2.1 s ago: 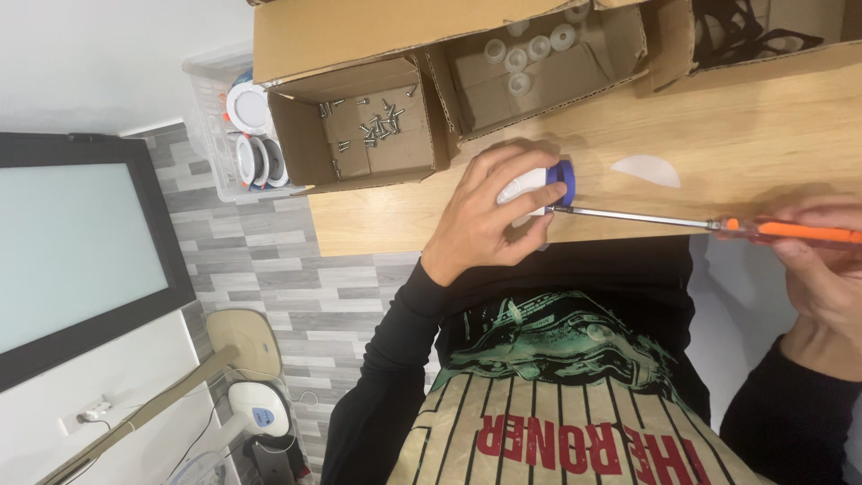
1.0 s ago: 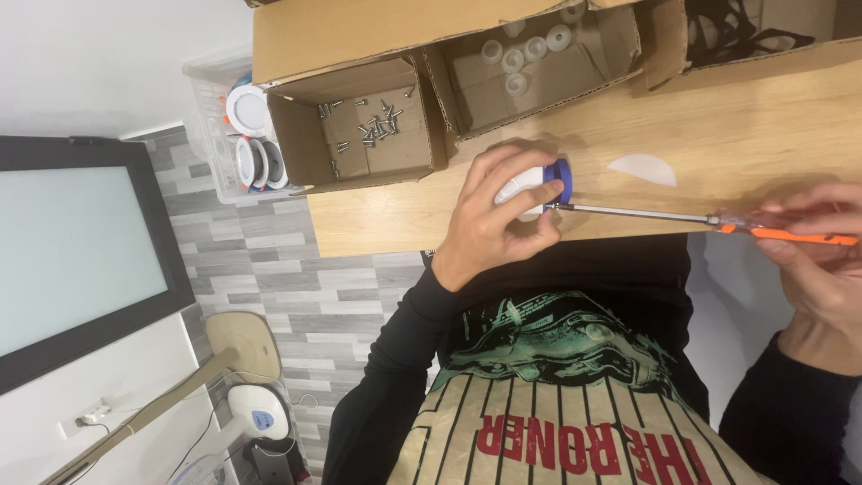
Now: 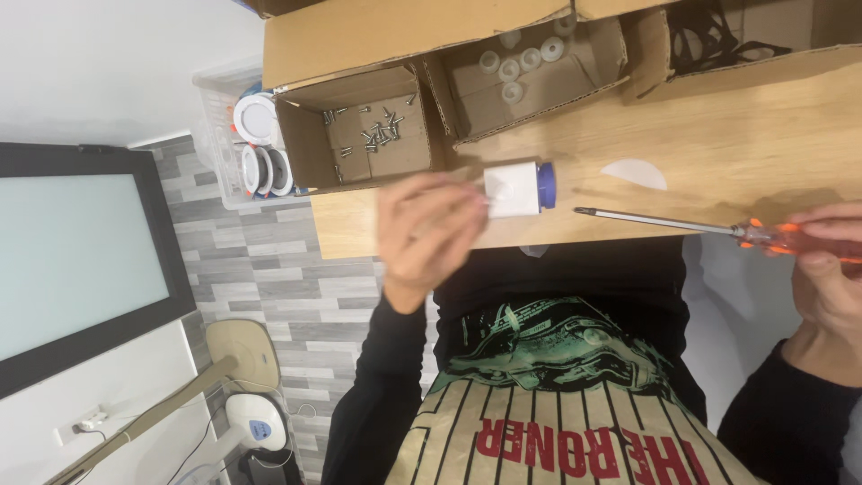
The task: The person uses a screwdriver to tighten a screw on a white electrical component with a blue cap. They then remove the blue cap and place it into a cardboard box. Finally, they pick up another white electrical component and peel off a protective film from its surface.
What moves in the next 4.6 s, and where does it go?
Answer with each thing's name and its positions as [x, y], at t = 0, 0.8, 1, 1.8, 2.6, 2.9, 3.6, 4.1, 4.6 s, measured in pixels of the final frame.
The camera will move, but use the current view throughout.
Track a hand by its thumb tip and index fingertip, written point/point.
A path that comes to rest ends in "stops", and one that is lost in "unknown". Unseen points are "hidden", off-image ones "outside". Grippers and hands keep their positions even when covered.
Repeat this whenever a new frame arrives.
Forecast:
orange-handled screwdriver: [748, 233] [767, 213] [761, 214] [732, 238] [726, 233] [724, 228] [711, 238] [707, 233] [710, 231]
left hand: [488, 207]/[480, 205] [561, 229]/[529, 159] [560, 215]/[533, 163] [554, 224]/[553, 197] [550, 218]/[557, 200] stops
right hand: [817, 256]/[810, 228] [838, 250]/[830, 221] [841, 250]/[833, 218] [814, 252]/[801, 233] [811, 238]/[785, 214] [814, 227]/[781, 211] [776, 242]/[763, 231] [754, 253]/[766, 232] [761, 252]/[786, 227]

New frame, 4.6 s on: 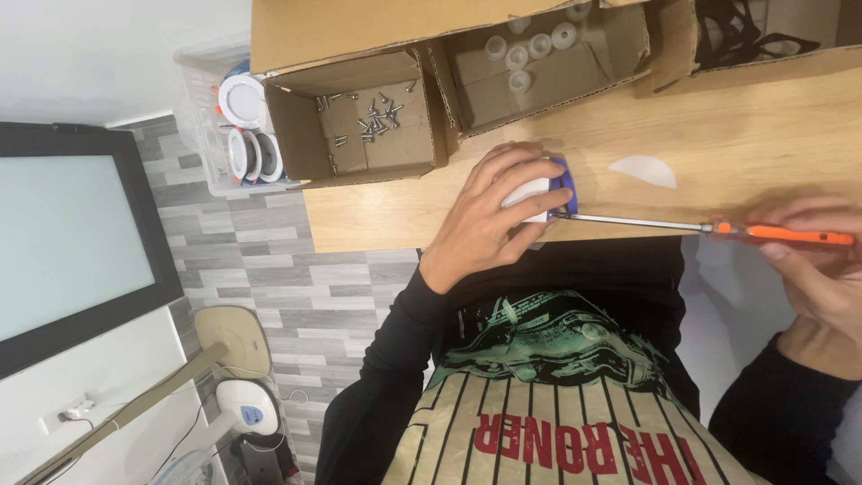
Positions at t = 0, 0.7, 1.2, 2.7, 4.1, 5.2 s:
white socket housing: [527, 193] [528, 195] [528, 193] [530, 196] [530, 196] [520, 219]
left hand: [549, 214]/[567, 196] [554, 215]/[568, 197] [550, 214]/[567, 199] [556, 218]/[564, 199] [553, 212]/[559, 207] [549, 217]/[546, 228]
right hand: [765, 250]/[792, 225] [778, 233]/[766, 206] [768, 250]/[789, 221] [778, 229]/[787, 214] [765, 257]/[785, 241] [766, 243]/[791, 251]

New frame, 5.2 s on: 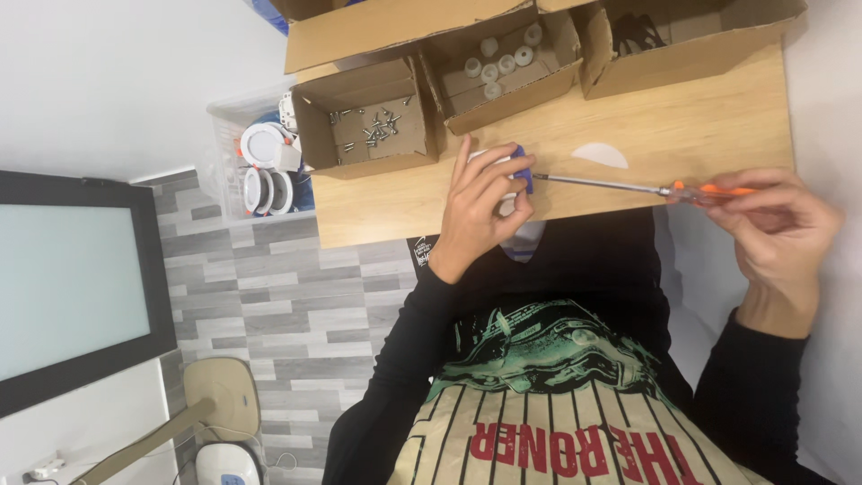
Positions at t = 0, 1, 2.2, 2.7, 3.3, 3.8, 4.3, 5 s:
orange-handled screwdriver: [660, 190] [649, 128] [639, 122] [639, 117] [639, 117] [639, 117] [639, 117] [632, 134]
blue socket with hinged cap: [523, 170] [520, 163] [532, 172] [529, 171] [539, 164] [454, 107] [321, 66] outside
white socket housing: [494, 179] [491, 173] [505, 191] [525, 194] [516, 180] [525, 175] stops
black rubber gasket: hidden hidden hidden hidden [564, 156] [670, 43] outside outside
left hand: [521, 188]/[519, 196] [532, 191]/[527, 185] [549, 190]/[540, 144] [553, 196]/[545, 144] [560, 203]/[557, 148] [472, 149]/[443, 94] [279, 96]/[301, 67] outside
right hand: [706, 207]/[726, 209] [679, 140]/[696, 127] [670, 137]/[685, 125] [602, 163]/[607, 151] [557, 138]/[555, 128] [731, 31]/[707, 39] [666, 88]/[664, 90] [584, 134]/[592, 129]

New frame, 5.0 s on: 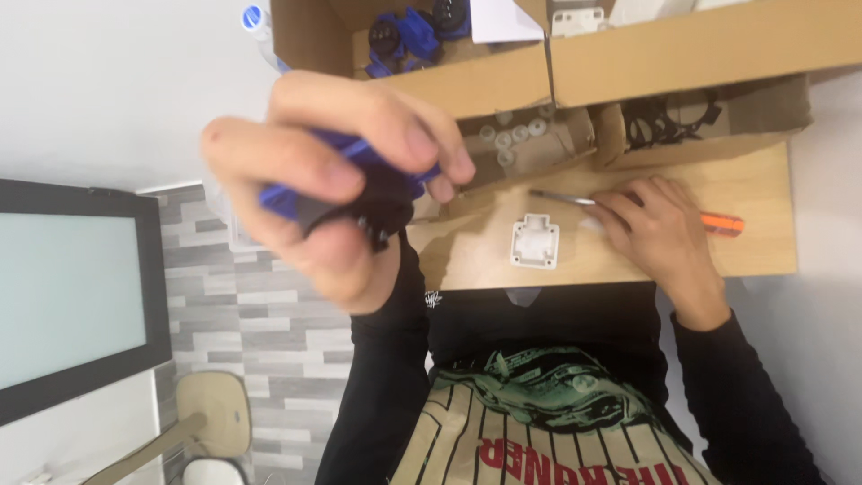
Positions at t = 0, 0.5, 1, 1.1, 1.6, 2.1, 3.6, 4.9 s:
orange-handled screwdriver: [638, 210] [737, 155] [637, 110] [635, 102] [638, 79] [630, 93] [607, 134] [658, 122]
blue socket with hinged cap: [353, 189] [309, 107] [365, 109] [369, 102] [380, 86] [373, 85] [341, 134] [263, 165]
left hand: [332, 225]/[338, 182] [235, 71]/[307, 69] [332, 66]/[393, 76] [342, 60]/[400, 75] [366, 37]/[424, 63] [343, 35]/[405, 60] [281, 94]/[369, 105] [188, 142]/[269, 143]
right hand: [592, 204]/[600, 200] [676, 148]/[660, 131] [627, 74]/[544, 106] [635, 62]/[546, 100] [636, 50]/[545, 86] [598, 69]/[532, 95] [573, 109]/[502, 146] [581, 131]/[671, 203]

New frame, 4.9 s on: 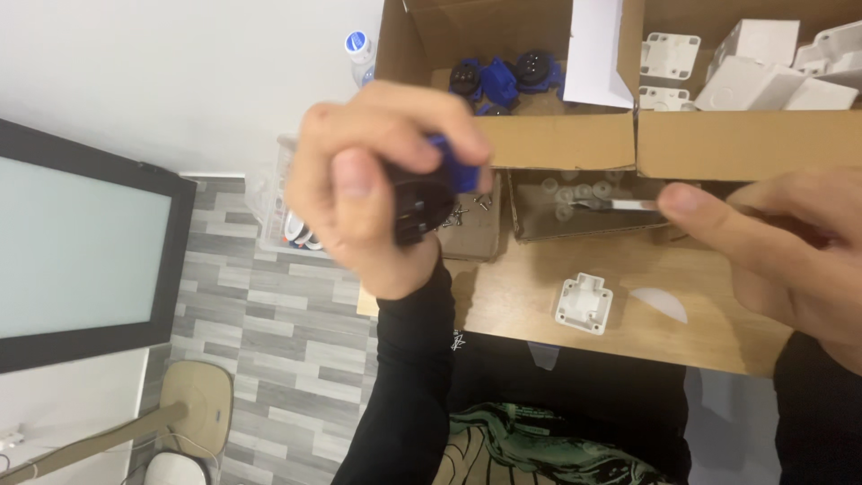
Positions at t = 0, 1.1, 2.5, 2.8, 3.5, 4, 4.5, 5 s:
orange-handled screwdriver: [768, 216] [742, 240] [760, 248] [769, 242] [790, 229] [769, 223] [851, 174] outside
blue socket with hinged cap: [420, 189] [521, 220] [542, 248] [451, 259] [583, 249] [572, 199] [626, 148] [668, 154]
left hand: [365, 156]/[428, 169] [499, 183]/[551, 187] [555, 229]/[583, 220] [416, 244]/[465, 236] [571, 226]/[612, 217] [546, 220]/[594, 159] [670, 210]/[629, 70] [699, 190]/[716, 82]
right hand: [679, 208]/[765, 298] [723, 231]/[624, 225] [692, 224]/[638, 225] unknown

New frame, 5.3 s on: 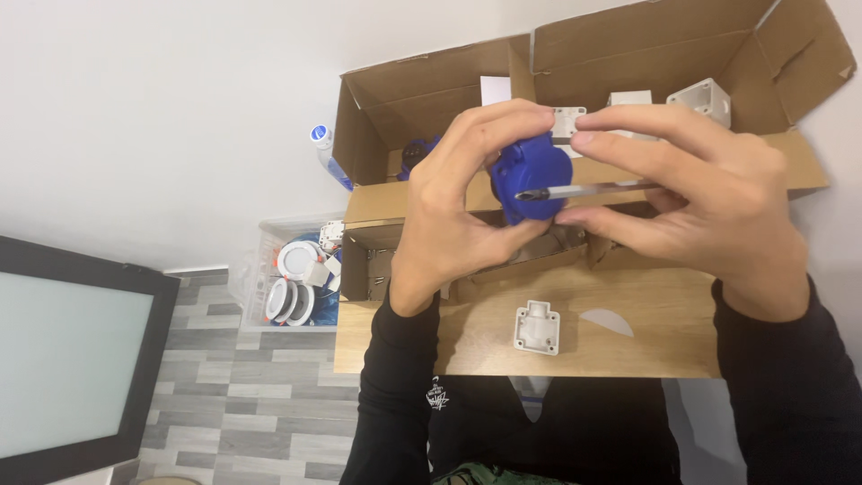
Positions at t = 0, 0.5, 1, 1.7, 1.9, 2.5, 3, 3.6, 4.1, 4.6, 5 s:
orange-handled screwdriver: [653, 185] [636, 195] [655, 183] [711, 154] [707, 146] [670, 235] [645, 234] [635, 225] [627, 219] [657, 189] [656, 189]
blue socket with hinged cap: [532, 178] [530, 184] [548, 168] [536, 211] [534, 208] [528, 198] [547, 194] [547, 193] [537, 180] [536, 175] [547, 172]
left hand: [558, 193]/[549, 124] [568, 192]/[566, 122] [545, 198]/[558, 108] [537, 263]/[571, 159] [539, 263]/[569, 156] [550, 259]/[550, 138] [550, 231]/[555, 134] [563, 243]/[554, 130] [543, 224]/[528, 130] [550, 219]/[527, 158] [565, 218]/[549, 141]
right hand: [558, 211]/[584, 144] [538, 231]/[565, 151] [565, 198]/[587, 140] [670, 140]/[644, 135] [668, 134]/[639, 126] [612, 235]/[615, 184] [563, 239]/[592, 186] [548, 247]/[584, 182] [564, 224]/[576, 168] [587, 186]/[581, 130] [573, 192]/[589, 134]

